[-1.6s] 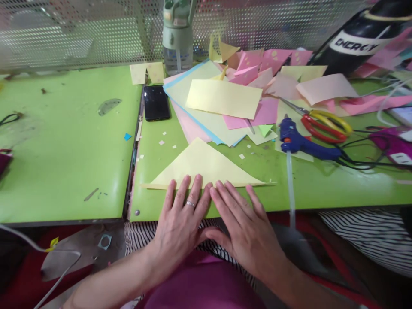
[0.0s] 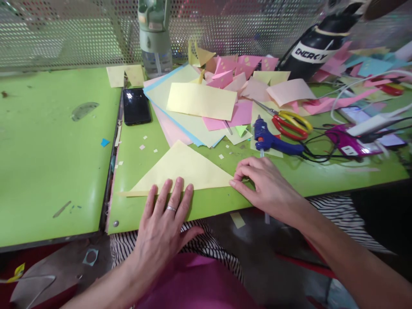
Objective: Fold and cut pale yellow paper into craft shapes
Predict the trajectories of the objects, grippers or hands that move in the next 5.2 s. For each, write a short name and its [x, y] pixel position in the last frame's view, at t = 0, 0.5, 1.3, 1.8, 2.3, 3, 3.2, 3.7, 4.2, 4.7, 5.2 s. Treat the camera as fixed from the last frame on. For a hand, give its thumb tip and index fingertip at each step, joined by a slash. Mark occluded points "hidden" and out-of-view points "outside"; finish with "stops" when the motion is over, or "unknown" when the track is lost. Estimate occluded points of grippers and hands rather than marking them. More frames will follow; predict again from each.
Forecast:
left hand: [203, 227]/[191, 185] [204, 227]/[192, 185] [205, 227]/[192, 186] [236, 232]/[210, 181] [211, 222]/[187, 178] [136, 184]/[133, 190] [135, 185]/[129, 190] [106, 196]/[108, 180] [226, 234]/[200, 177] [192, 250]/[171, 182] [184, 240]/[149, 187]
right hand: [232, 178]/[237, 183] [242, 185]/[228, 174] [211, 227]/[215, 186] [224, 206]/[223, 182] [206, 208]/[211, 182] [204, 207]/[207, 179] [205, 206]/[206, 179] [205, 209]/[209, 182] [206, 209]/[208, 182] [208, 208]/[209, 181] [198, 214]/[204, 178]

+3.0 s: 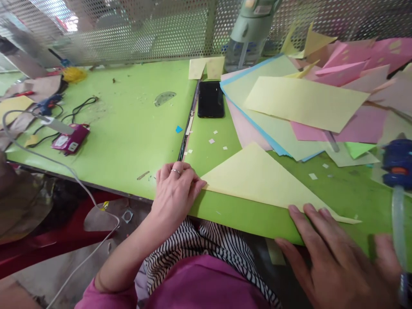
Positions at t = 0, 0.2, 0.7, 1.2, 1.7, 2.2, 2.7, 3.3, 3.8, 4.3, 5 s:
pale yellow paper triangle: [254, 176] [254, 177] [256, 176] [258, 176] [256, 177] [256, 178] [254, 178] [256, 181] [255, 178] [250, 178] [244, 177]
left hand: [201, 180]/[195, 184] [200, 180]/[192, 183] [176, 182]/[181, 168] [313, 285]/[279, 197] [259, 277]/[240, 190] [247, 260]/[216, 187] [234, 247]/[227, 195] [232, 248]/[220, 191] [206, 232]/[191, 184] [229, 220]/[246, 207] [240, 228]/[243, 201]
right hand: [276, 233]/[298, 205] [276, 233]/[297, 205] [276, 236]/[298, 208] [279, 238]/[299, 209] [280, 237]/[297, 208] [270, 239]/[289, 201] [222, 248]/[236, 198] [299, 251]/[328, 209] [297, 238]/[319, 201] [357, 227]/[335, 209] [313, 203]/[325, 213]

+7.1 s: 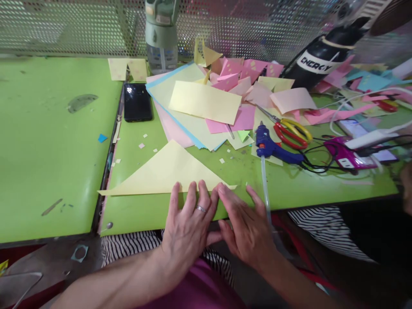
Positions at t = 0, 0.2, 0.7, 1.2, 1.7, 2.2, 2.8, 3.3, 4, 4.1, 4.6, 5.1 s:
pale yellow paper triangle: [173, 171] [175, 168] [177, 167] [174, 167] [172, 168] [175, 170] [171, 171] [165, 169] [169, 179] [167, 180] [170, 179] [170, 178]
left hand: [230, 227]/[216, 188] [221, 225]/[207, 186] [199, 229]/[174, 179] [163, 229]/[142, 185] [172, 228]/[147, 185] [165, 233]/[137, 186] [155, 194]/[158, 187] [150, 185]/[152, 178] [156, 206]/[161, 200] [156, 207]/[160, 203] [155, 199]/[154, 203] [149, 195]/[143, 201]
right hand: [221, 216]/[222, 188] [216, 213]/[212, 186] [206, 210]/[208, 183] unknown

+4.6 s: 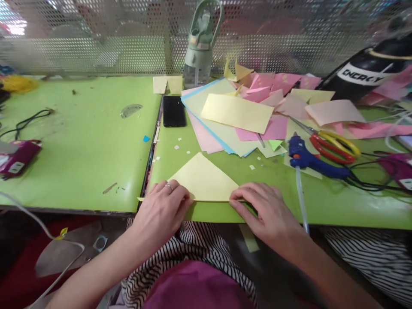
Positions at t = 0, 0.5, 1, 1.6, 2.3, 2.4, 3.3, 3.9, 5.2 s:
left hand: [189, 196]/[186, 200] [184, 191]/[177, 197] [166, 190]/[158, 193] [150, 190]/[148, 189] [196, 222]/[199, 198] [198, 224]/[197, 197] [211, 231]/[202, 198] [209, 231]/[204, 199] [185, 236]/[164, 192]
right hand: [233, 198]/[232, 202] [228, 193]/[233, 199] [227, 190]/[235, 198] [225, 192]/[233, 195] [228, 190]/[234, 197] [228, 190]/[235, 197] [243, 195]/[249, 202] [252, 197]/[256, 201] [203, 225]/[209, 192]

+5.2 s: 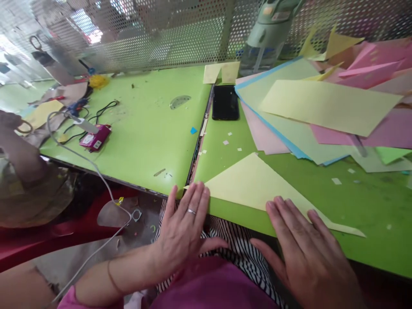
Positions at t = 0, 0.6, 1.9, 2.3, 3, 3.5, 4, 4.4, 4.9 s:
pale yellow paper triangle: [256, 186] [259, 185] [261, 198] [257, 183] [261, 185] [262, 188] [261, 197] [266, 198] [267, 197]
left hand: [228, 242]/[209, 190] [281, 277]/[259, 207] [231, 232]/[233, 203] [247, 234]/[242, 202] [238, 229]/[238, 200] [208, 194]/[209, 195] [206, 209]/[212, 208] [225, 217]/[232, 214] [235, 216]/[232, 215]
right hand: [251, 237]/[269, 203] [254, 237]/[278, 208] [304, 245]/[320, 222] [249, 229]/[253, 203] [307, 234]/[321, 202] [306, 225]/[302, 218] [304, 241]/[297, 234] [292, 235]/[288, 228] [289, 231]/[287, 229]

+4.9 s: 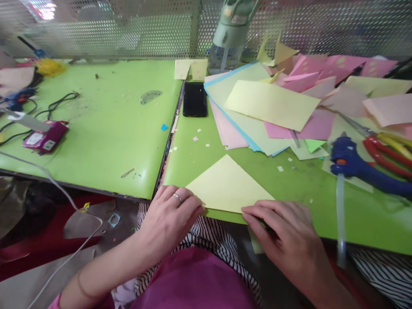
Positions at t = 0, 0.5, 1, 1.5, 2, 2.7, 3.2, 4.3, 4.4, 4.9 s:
pale yellow paper triangle: [227, 186] [226, 185] [231, 185] [245, 197] [245, 197] [245, 197] [229, 184] [225, 193] [225, 199] [231, 187]
left hand: [201, 207]/[200, 206] [199, 198]/[191, 202] [206, 193]/[213, 180] [277, 151]/[264, 156] [280, 97]/[256, 114] [268, 131]/[253, 139] [223, 204]/[220, 208] [201, 222]/[211, 209] [200, 226]/[211, 215] [210, 210]/[219, 197]
right hand: [245, 213]/[244, 212] [241, 205]/[250, 212] [252, 198]/[249, 197] [271, 141]/[265, 150] [285, 97]/[279, 117] [293, 165]/[286, 182] [253, 208]/[258, 214] [262, 226]/[250, 211] [262, 231]/[248, 218] [283, 218]/[259, 204]

